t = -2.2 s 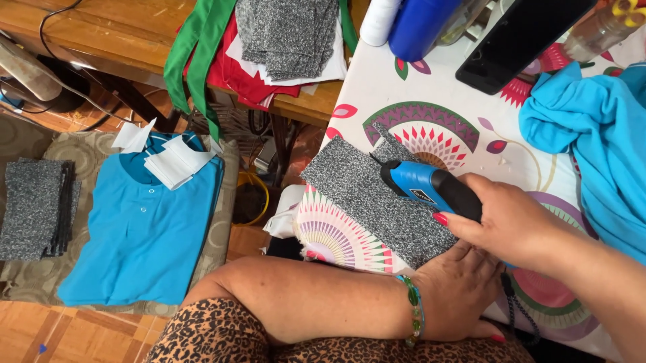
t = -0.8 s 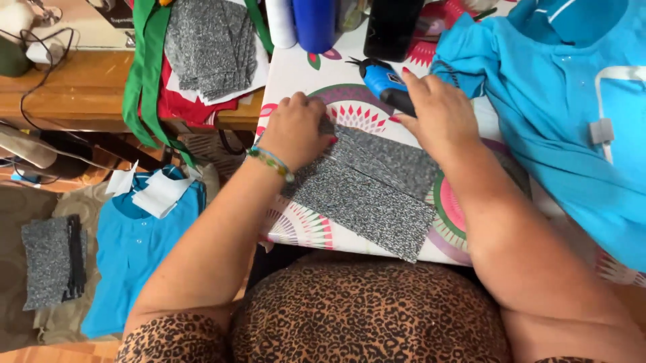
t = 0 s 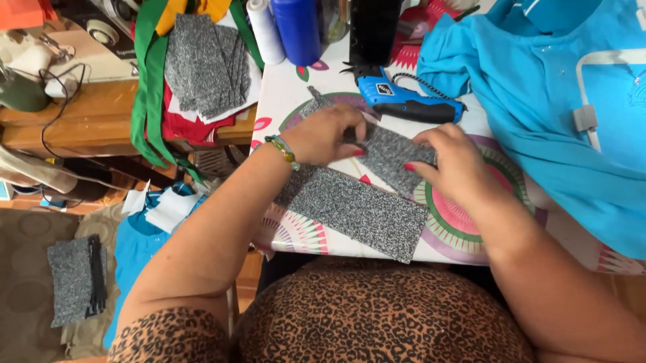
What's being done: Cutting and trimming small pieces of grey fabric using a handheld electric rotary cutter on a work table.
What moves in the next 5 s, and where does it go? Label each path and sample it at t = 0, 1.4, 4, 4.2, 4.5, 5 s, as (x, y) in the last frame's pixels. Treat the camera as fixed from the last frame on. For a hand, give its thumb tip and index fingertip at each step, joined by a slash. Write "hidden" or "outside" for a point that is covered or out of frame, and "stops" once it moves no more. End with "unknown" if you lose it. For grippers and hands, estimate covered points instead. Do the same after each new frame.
grey rectangular fabric piece: (351, 210) (334, 207) (73, 271) (58, 273) stops
long grey fabric strip: (382, 151) (316, 114) stops
tapered grey fabric piece: (202, 63) (202, 63) (202, 63) (202, 63) (202, 63) (197, 50)
left hand: (360, 154)/(361, 142) (262, 159)/(255, 150) (72, 317)/(55, 329) (102, 252)/(86, 248) (179, 131)/(178, 118) (194, 73)/(207, 64)
right hand: (414, 164)/(415, 140) (392, 227)/(401, 201) unknown

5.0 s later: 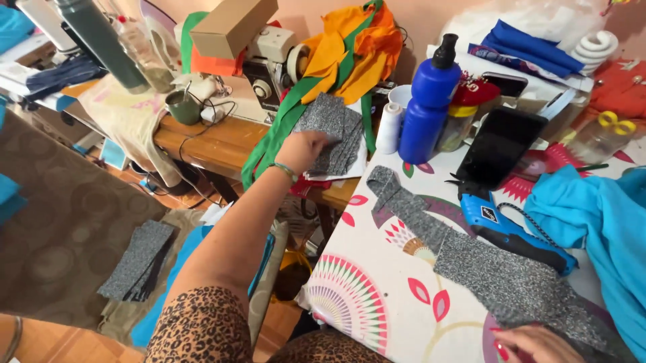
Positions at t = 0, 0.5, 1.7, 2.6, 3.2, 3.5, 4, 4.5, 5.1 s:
long grey fabric strip: (414, 214) (414, 214) (414, 214) (414, 214) (414, 214) (411, 213) (440, 253) (445, 251) (444, 246)
tapered grey fabric piece: (329, 126) (368, 187) (422, 313) (419, 310) (421, 320) stops
wide folded grey fabric piece: (510, 284) (510, 284) (510, 284) (510, 284) (503, 277) (513, 294) (605, 343) (575, 315) hidden
left hand: (320, 142)/(332, 138) (394, 139)/(390, 145) (378, 304)/(394, 277) (354, 280)/(377, 259) (422, 280)/(433, 261) (443, 272)/(454, 269) (423, 236)/(431, 219) (413, 233)/(420, 214) (425, 237)/(431, 215)
right hand: (507, 356)/(490, 328) (512, 342)/(496, 325) outside/(489, 348) (502, 346)/(501, 323) (579, 349)/(574, 303) (576, 350)/(574, 313) outside (531, 348)/(547, 313) (508, 285)/(517, 245)

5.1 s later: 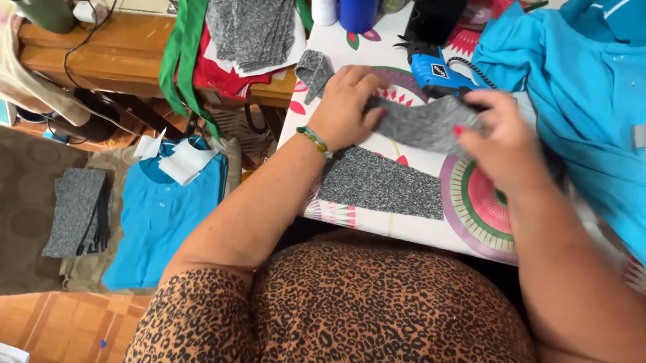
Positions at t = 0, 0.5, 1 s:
long grey fabric strip: (399, 119) (475, 65) (399, 194)
left hand: (380, 111)/(384, 85) (463, 83)/(461, 25) (322, 168)/(320, 156)
right hand: (460, 137)/(467, 98) (441, 144)/(446, 72) (453, 208)/(455, 192)

